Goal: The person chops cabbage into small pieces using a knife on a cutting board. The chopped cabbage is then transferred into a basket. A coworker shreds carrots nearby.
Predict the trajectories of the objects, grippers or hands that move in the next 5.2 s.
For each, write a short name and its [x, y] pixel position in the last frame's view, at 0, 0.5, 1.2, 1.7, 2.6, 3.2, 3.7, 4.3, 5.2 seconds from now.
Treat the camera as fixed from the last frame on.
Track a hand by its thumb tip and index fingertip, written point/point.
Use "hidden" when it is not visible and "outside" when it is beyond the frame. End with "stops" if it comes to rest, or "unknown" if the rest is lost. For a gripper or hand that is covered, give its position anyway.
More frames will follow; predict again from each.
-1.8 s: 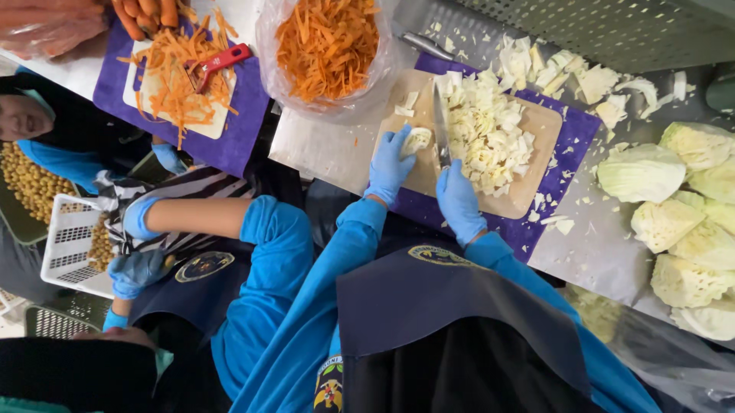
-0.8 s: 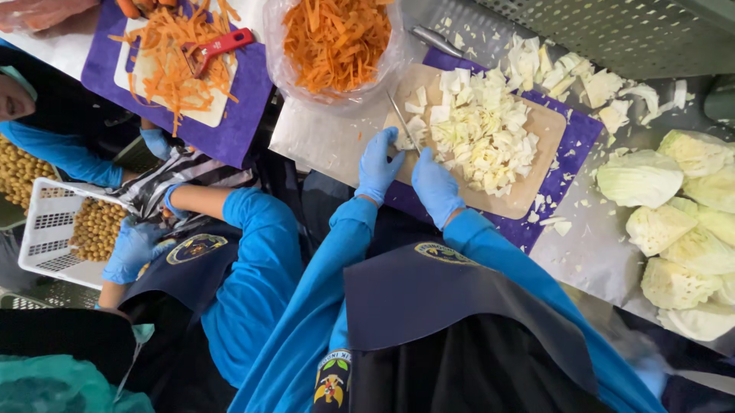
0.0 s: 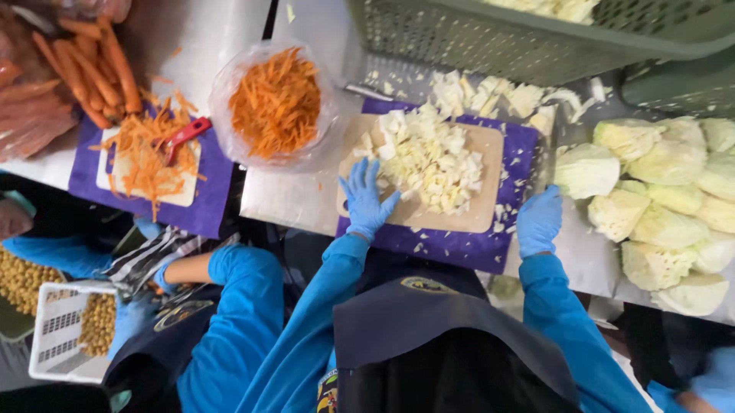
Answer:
kitchen knife: [549, 166] [522, 138] [524, 147] [524, 147] [524, 147] [524, 147] [524, 147] [522, 141] [519, 131]
beige cutting board: [421, 172] [421, 172] [421, 172] [421, 172] [399, 171] [418, 169] outside outside [364, 166]
pile of chopped cabbage: [427, 158] [430, 165] [427, 163] [415, 161] [403, 170] [416, 165] outside outside outside
left hand: [398, 190]/[374, 159] [450, 123]/[445, 92] [397, 119]/[394, 98] [381, 138]/[374, 113] [320, 173]/[323, 173] [300, 190]/[318, 179] [324, 49]/[349, 30] outside [292, 182]/[293, 171]
right hand: [529, 194]/[542, 188] [510, 166]/[524, 155] [444, 105]/[451, 89] [437, 135]/[424, 120] [486, 160]/[486, 161] [539, 127]/[534, 127] outside outside [516, 158]/[534, 148]

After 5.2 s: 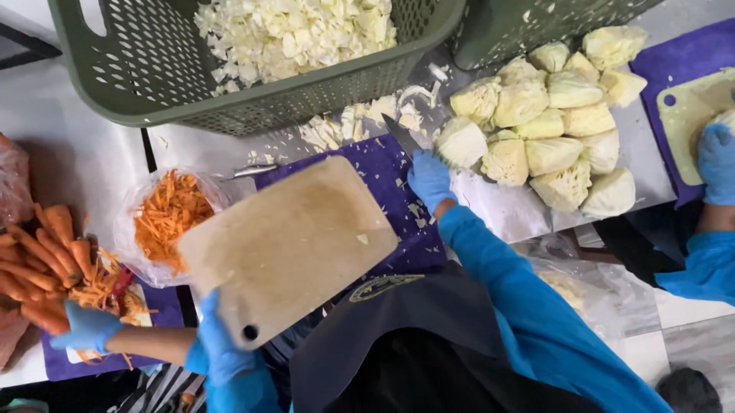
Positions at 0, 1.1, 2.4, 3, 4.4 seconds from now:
kitchen knife: [409, 143] [554, 245] [360, 213] [345, 232] [356, 227]
beige cutting board: [289, 247] [322, 233] stops
cabbage wedge: [461, 142] [463, 153] [340, 238] [332, 238] [323, 253]
left hand: [217, 305]/[222, 290] [479, 178]/[450, 148] [331, 247]/[311, 229] [321, 253]/[302, 245] [334, 265]/[302, 249]
right hand: [411, 171]/[419, 156] [566, 286]/[569, 280] [366, 248]/[367, 237] [358, 264]/[362, 254] [369, 245]/[373, 238]

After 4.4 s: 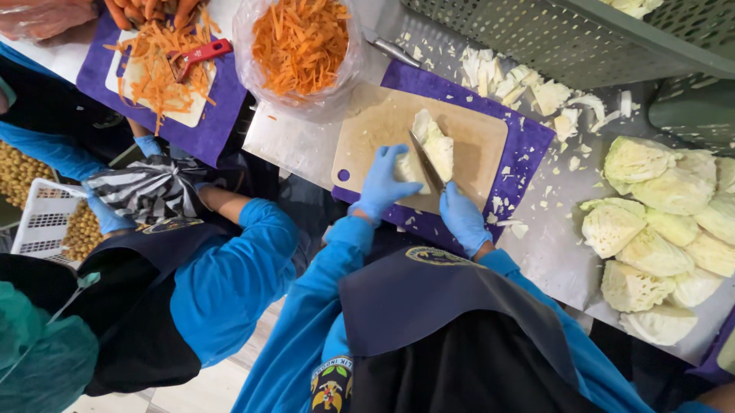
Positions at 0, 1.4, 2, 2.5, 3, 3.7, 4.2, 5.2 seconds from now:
kitchen knife: [430, 170] [407, 159] [408, 166] [403, 166] [409, 167] [418, 160] [399, 153] [391, 153]
cabbage wedge: [408, 168] [394, 162] [397, 162] [395, 163] [380, 177] [388, 174] [382, 153] [379, 159]
left hand: [421, 186]/[405, 149] [398, 170]/[379, 152] [400, 171]/[382, 156] [401, 172]/[382, 156] [383, 193]/[370, 163] [382, 188]/[390, 148] [394, 172]/[367, 139] [387, 178]/[365, 150]
right hand: [444, 194]/[450, 192] [423, 189]/[431, 185] [421, 189]/[430, 187] [419, 194]/[425, 190] [426, 192]/[433, 190] [430, 186]/[438, 184] [416, 181]/[422, 174] [410, 180]/[415, 171]

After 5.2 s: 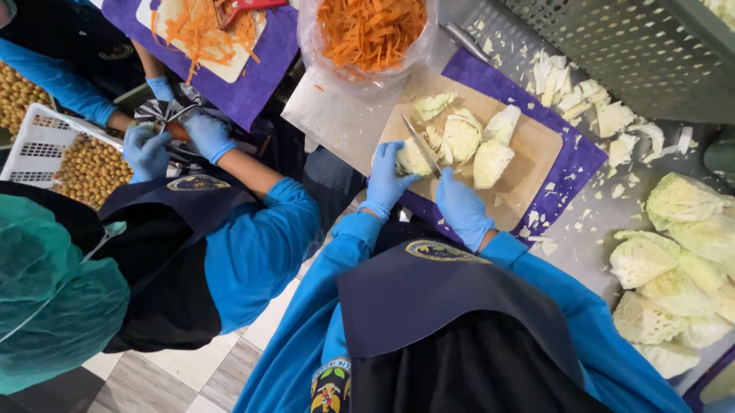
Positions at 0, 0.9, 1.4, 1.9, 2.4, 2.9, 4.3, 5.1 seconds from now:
kitchen knife: [425, 151] [429, 158] [431, 144] [417, 152] [421, 154] [501, 174] [406, 149] [506, 212]
cabbage wedge: [415, 156] [416, 161] [414, 156] [411, 158] [413, 157] [429, 151] [409, 158] hidden
rounded cabbage slice: [462, 135] [462, 135] [462, 135] [462, 135] [462, 135] [462, 135] [462, 135] [499, 146]
left hand: [417, 177]/[402, 144] [417, 182]/[410, 143] [422, 169]/[401, 145] [414, 181]/[401, 144] [422, 166]/[404, 144] [429, 163]/[416, 122] [400, 168]/[391, 154] [471, 132]/[511, 120]
right hand: [439, 183]/[445, 175] [439, 194]/[450, 183] [440, 181]/[447, 178] [429, 187]/[436, 184] [440, 186]/[447, 183] [500, 205]/[501, 208] [417, 176]/[424, 175] [504, 249]/[509, 248]

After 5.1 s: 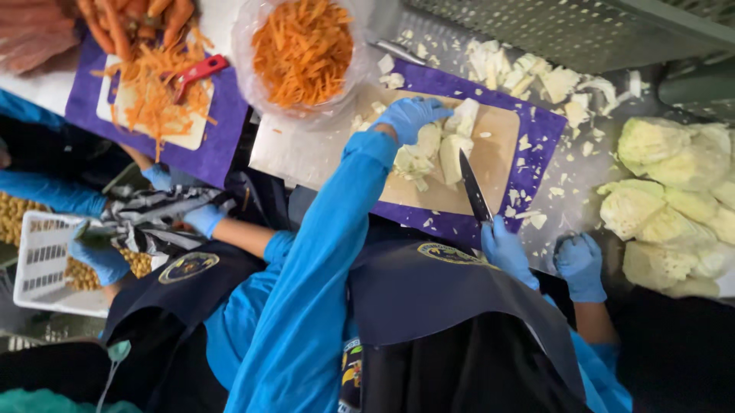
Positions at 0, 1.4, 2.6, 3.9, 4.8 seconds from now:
kitchen knife: [474, 193] [422, 158] [410, 142] [396, 150] [394, 155]
rounded cabbage slice: [428, 138] [432, 107] [395, 156] [391, 163] [389, 168]
left hand: [415, 130]/[446, 108] [432, 124]/[427, 93] [391, 173]/[389, 138] [398, 176]/[384, 160] [389, 175]/[379, 163]
right hand: [484, 229]/[488, 226] [430, 179]/[435, 175] [416, 169]/[423, 166] [411, 176]/[419, 170] [414, 186]/[421, 180]

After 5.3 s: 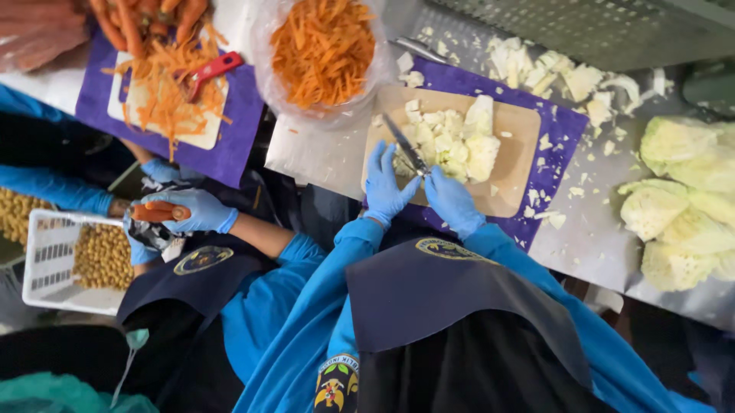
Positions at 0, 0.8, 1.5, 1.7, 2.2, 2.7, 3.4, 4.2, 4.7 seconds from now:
kitchen knife: [409, 151] [526, 126] [540, 141] [534, 141] [406, 161] [416, 155] [411, 142] [397, 142] [392, 144]
long cabbage piece: [480, 117] [480, 117] [468, 103] [434, 126] [382, 173] [397, 161] [407, 161] [400, 157] [394, 165]
triangular cabbage chunk: [482, 157] [496, 150] [510, 151] stops
left hand: [415, 176]/[390, 147] [462, 130]/[449, 100] [469, 100]/[468, 79] [419, 134]/[419, 117] [364, 178]/[360, 173] [391, 157]/[375, 161] [397, 161]/[394, 163] [392, 152]/[382, 148] [388, 165]/[381, 163]
right hand: [428, 179]/[435, 174] [496, 157]/[509, 138] [514, 161]/[537, 142] [514, 170]/[536, 153] [429, 187]/[431, 182] [437, 179]/[441, 172] [425, 177]/[430, 166] [420, 173]/[421, 162] [410, 175]/[414, 166]

